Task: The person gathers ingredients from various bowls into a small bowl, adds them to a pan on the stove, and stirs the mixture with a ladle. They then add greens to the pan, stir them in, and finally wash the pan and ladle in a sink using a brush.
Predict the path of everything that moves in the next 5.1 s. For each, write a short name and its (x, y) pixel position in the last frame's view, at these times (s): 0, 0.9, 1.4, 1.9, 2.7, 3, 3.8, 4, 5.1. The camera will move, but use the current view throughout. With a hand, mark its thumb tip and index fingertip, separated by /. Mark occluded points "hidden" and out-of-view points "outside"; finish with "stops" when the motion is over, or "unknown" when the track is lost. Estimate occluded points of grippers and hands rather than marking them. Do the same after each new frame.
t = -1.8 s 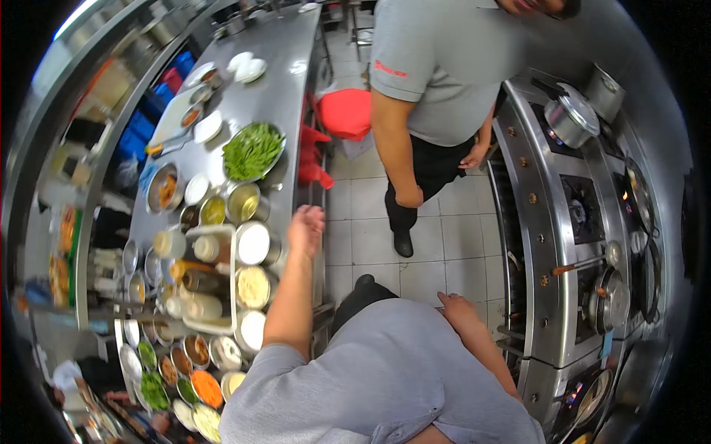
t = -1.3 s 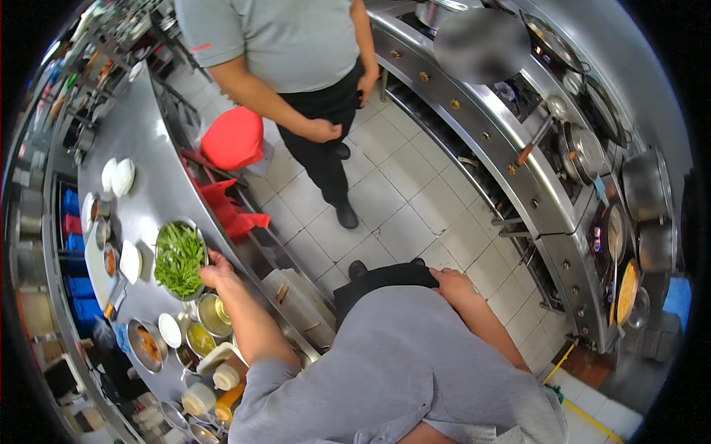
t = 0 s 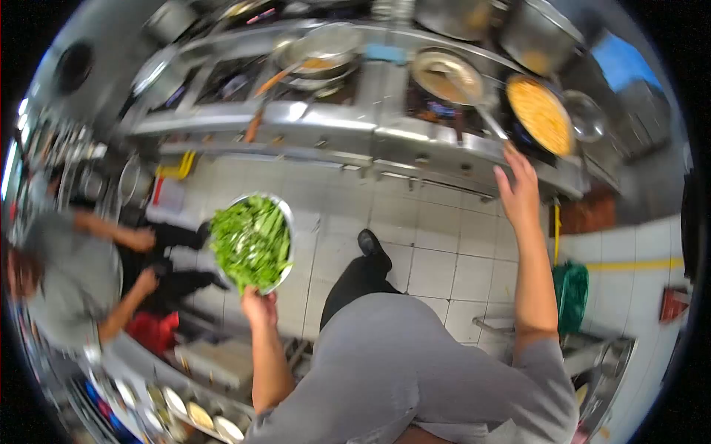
steel mixing bowl: (253, 243) (445, 38) (470, 19) (481, 19) (494, 16) (467, 6) (502, 34) (507, 42) (457, 29)
chopped leafy greens: (251, 243) (424, 52) (452, 65) (450, 79) stops
long steel ladle with wooden grip: (475, 104) (496, 90) (510, 98) (503, 112) (521, 112) (523, 110) (519, 110) (515, 112) (509, 113)
left hand: (253, 281)/(255, 275) (412, 54)/(407, 60) (438, 31)/(431, 24) (444, 30)/(437, 17) (449, 30)/(459, 8) (436, 24)/(424, 7) (451, 28)/(466, 11) (460, 34)/(477, 25) (404, 29)/(403, 14)
right hand: (498, 170)/(507, 150) (512, 141)/(515, 140) (526, 147)/(528, 148) (533, 159)/(535, 149) (549, 165)/(552, 150) (550, 163)/(554, 149) (545, 164)/(548, 148) (542, 165)/(544, 149) (540, 160)/(537, 146)

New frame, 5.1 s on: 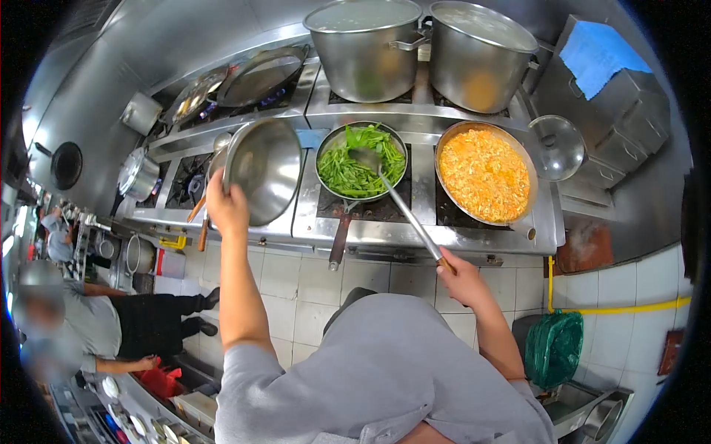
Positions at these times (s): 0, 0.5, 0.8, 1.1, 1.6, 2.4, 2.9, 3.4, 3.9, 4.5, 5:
steel mixing bowl: (263, 171) (237, 305) (212, 341) (209, 369) (198, 398) hidden hidden hidden hidden hidden hidden
long steel ladle with wooden grip: (404, 209) (412, 202) (401, 180) (399, 187) (401, 193) stops
left hand: (230, 184)/(224, 167) (213, 327)/(201, 318) (196, 369)/(183, 363) (212, 401)/(206, 396) (201, 413)/(189, 403) unknown
right hand: (440, 266)/(442, 245) (451, 239)/(447, 227) (429, 239)/(425, 213) (423, 239)/(416, 216) (207, 411)/(194, 397) (172, 365)/(169, 357) (179, 368)/(179, 362) (183, 372)/(186, 365) (248, 362)/(262, 363) (377, 429)/(386, 430) (387, 377)/(394, 377)

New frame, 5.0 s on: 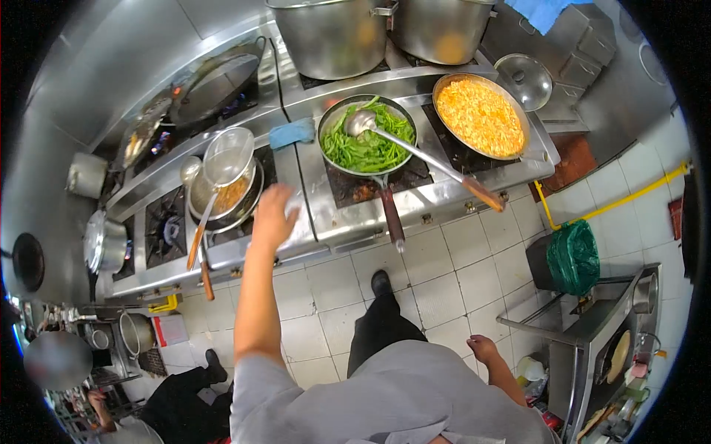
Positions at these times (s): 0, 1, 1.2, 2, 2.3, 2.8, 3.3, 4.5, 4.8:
long steel ladle with wooden grip: (422, 157) (422, 157) (422, 157) (412, 172) (417, 155) (437, 155) (428, 175) outside outside
small folded blue cloth: (291, 133) (307, 204) (288, 145) (290, 136) stops
left hand: (296, 208)/(291, 187) (325, 202)/(322, 191) (306, 136)/(302, 130) (400, 199)/(407, 203) (407, 200)/(413, 209) (398, 201)/(400, 207) (400, 202)/(409, 210) (311, 4)/(299, 5) outside/(325, 3)
right hand: (468, 339)/(471, 338) (500, 266)/(506, 263) (516, 199)/(521, 187) (471, 215)/(467, 198) (478, 196)/(475, 172) (495, 209)/(492, 183) (475, 226)/(477, 221) (498, 325)/(497, 333) (499, 329)/(498, 339)

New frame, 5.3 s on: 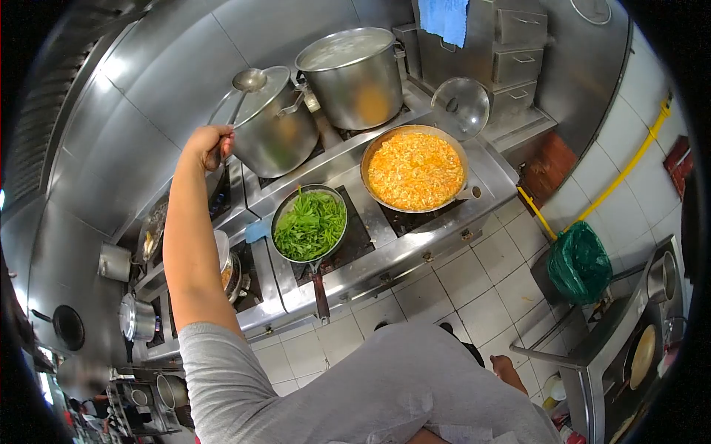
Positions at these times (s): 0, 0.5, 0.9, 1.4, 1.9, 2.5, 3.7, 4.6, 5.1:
long steel ladle with wooden grip: (232, 118) (205, 180) (272, 265) (291, 279) (302, 273) (307, 290) stops
left hand: (231, 125)/(229, 132) (189, 212)/(196, 215) (282, 312)/(270, 295) (323, 340)/(301, 319) (309, 321)/(302, 295) (346, 308)/(344, 312) (353, 297)/(350, 303) (365, 390)/(365, 386) (430, 396)/(416, 389)
right hand: (491, 354)/(493, 361) (490, 344)/(494, 346) (494, 327)/(497, 330) (484, 313)/(489, 312) (483, 358)/(489, 359) outside outside outside (526, 413)/(526, 412)

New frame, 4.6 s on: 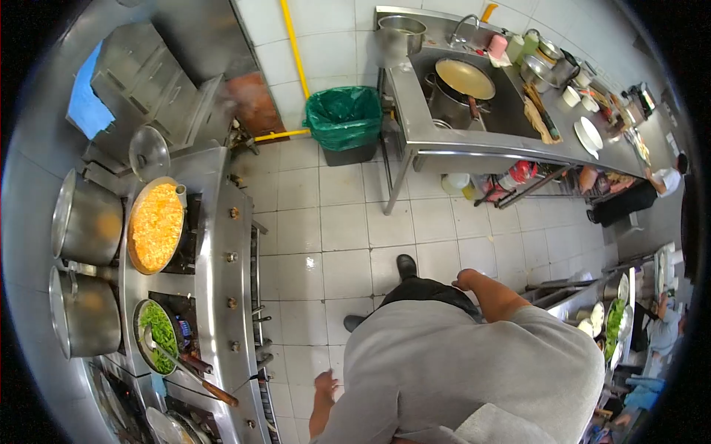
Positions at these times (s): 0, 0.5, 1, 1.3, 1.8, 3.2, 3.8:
bamboo wok brush: (540, 110) (540, 110) (540, 110) (540, 110) (540, 110) (465, 84) (486, 88)
left hand: (335, 371)/(332, 369) (355, 317)/(345, 327) (365, 311)/(364, 318) (335, 248)/(327, 248) (481, 86)/(483, 92) (486, 100)/(485, 108) (483, 97)/(482, 105)
right hand: (452, 284)/(460, 279) (439, 223)/(441, 223) (466, 203)/(468, 203) (461, 182)/(457, 172) (543, 102)/(546, 96) (489, 85)/(487, 82) (505, 76)/(498, 72)

